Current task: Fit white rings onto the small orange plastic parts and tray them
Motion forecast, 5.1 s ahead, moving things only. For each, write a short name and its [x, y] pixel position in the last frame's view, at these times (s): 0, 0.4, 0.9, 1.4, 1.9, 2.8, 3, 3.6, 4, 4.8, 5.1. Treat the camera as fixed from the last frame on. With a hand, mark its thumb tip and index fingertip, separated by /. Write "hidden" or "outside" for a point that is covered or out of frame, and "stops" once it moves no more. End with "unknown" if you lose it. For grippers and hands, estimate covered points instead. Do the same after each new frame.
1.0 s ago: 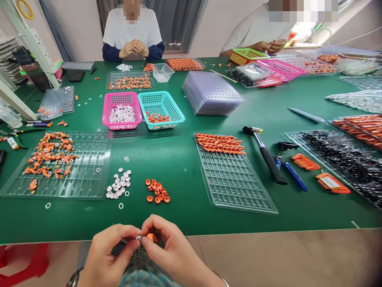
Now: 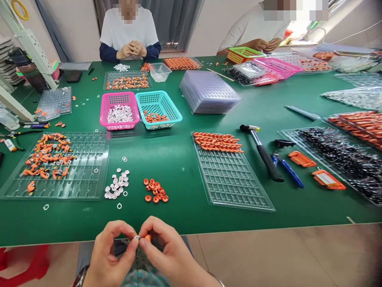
small orange plastic part: [147, 238] [170, 218] [166, 224] [161, 233] [160, 236] [158, 237] [158, 237] [157, 235] [155, 237] [151, 238] [148, 241]
small white ring: [137, 238] [161, 216] [157, 223] [151, 232] [150, 235] [147, 235] [147, 236] [147, 236] hidden hidden hidden
round orange plastic cap: [148, 199] [148, 197] [147, 208] [145, 220] [143, 235] [144, 238] [144, 239] [145, 239] [147, 243] stops
left hand: [131, 239]/[132, 235] [144, 199]/[151, 198] [147, 213]/[153, 215] [148, 235]/[152, 231] [151, 242]/[149, 232] [148, 242]/[149, 237] [149, 242]/[149, 238] [150, 244]/[149, 239] [149, 246]/[149, 241] [150, 249]/[148, 238] [153, 253]/[147, 237]
right hand: [141, 241]/[142, 244] [162, 215]/[164, 221] [157, 222]/[162, 227] [154, 230]/[158, 236] [154, 234]/[158, 240] [150, 237]/[154, 241] [150, 237]/[154, 239] [148, 240]/[153, 236] [149, 243]/[147, 244] [149, 242]/[144, 240] [148, 244]/[143, 237]

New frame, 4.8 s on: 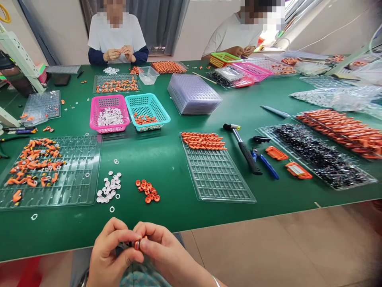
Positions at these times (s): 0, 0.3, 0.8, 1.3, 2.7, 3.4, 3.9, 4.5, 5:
small orange plastic part: [143, 240] [141, 244] [141, 247] [143, 251] [136, 239] [134, 233] [135, 237] [140, 239] [141, 242]
round orange plastic cap: [137, 245] [138, 246] [140, 249] [142, 250] [134, 238] [131, 225] [135, 227] [145, 243] [147, 247]
left hand: [142, 252]/[141, 241] [146, 255]/[139, 240] [144, 254]/[138, 243] [132, 253]/[141, 251] [133, 238]/[139, 235] [134, 239]/[129, 235] [131, 244]/[136, 243] [130, 243]/[134, 244] [134, 245]/[136, 247]
right hand: [141, 244]/[137, 243] [141, 246]/[136, 240] [144, 249]/[143, 241] [146, 253]/[141, 246] [138, 246]/[137, 230] [133, 244]/[136, 238] [130, 252]/[133, 230] [133, 246]/[141, 240] [136, 244]/[139, 242]

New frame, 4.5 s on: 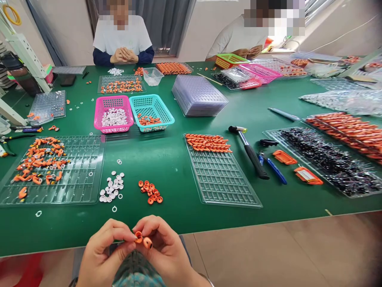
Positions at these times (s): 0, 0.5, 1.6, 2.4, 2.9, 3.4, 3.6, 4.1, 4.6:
left hand: [132, 242]/[136, 244] [136, 245]/[138, 247] [136, 244]/[142, 240] [141, 246]/[144, 240] [140, 245]/[143, 240] [139, 245]/[143, 241] [138, 247]/[142, 243] [140, 243]/[144, 243] [137, 244]/[143, 242]
right hand: [135, 246]/[143, 240] [138, 243]/[141, 242] [155, 241]/[145, 241] [151, 242]/[142, 237] [147, 242]/[143, 240] [149, 244]/[141, 243] [149, 246]/[141, 246] [148, 242]/[143, 247] [149, 241]/[142, 245]

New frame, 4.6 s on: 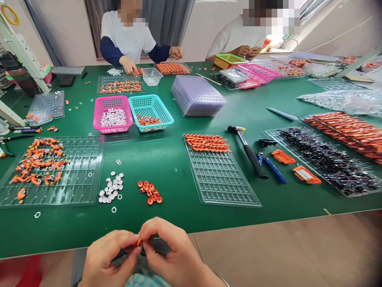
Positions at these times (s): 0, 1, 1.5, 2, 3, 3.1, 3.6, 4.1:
left hand: [136, 245]/[142, 243] [131, 244]/[138, 240] [130, 248]/[141, 244] [136, 249]/[139, 246] [139, 251]/[135, 250] [139, 251]/[135, 251] [139, 247]/[136, 244] [141, 249]/[136, 247]
right hand: [148, 241]/[141, 246] [144, 246]/[141, 246] [144, 247]/[141, 243] [146, 247]/[137, 245] [147, 249]/[139, 253] [147, 248]/[138, 254] [145, 247]/[140, 243] [143, 250]/[138, 247]

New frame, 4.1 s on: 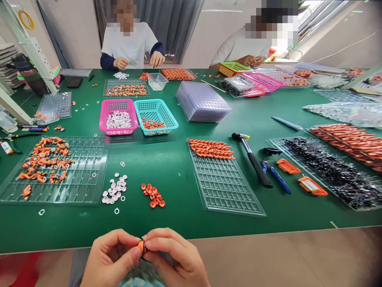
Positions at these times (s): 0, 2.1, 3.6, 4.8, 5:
small orange plastic part: [141, 247] [145, 256] [145, 268] [149, 245] [149, 242]
left hand: [146, 250]/[140, 248] [148, 259]/[138, 255] [152, 266]/outside unknown
right hand: [147, 251]/[143, 248] [150, 260]/[147, 265] [151, 273]/[147, 278] outside [148, 249]/[150, 247]

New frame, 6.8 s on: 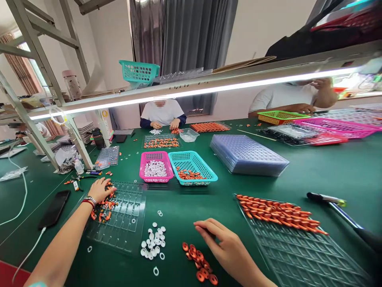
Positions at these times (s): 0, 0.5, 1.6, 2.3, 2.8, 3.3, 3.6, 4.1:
handful of orange plastic parts: [109, 190] [109, 189] hidden [110, 181] [162, 247] [156, 249] stops
right hand: [198, 228]/[193, 230] [156, 253]/[155, 234] [181, 213]/[169, 207] [165, 226]/[160, 230] [168, 224]/[165, 229] [167, 225]/[164, 228] [163, 232]/[152, 230] [128, 215]/[130, 208]

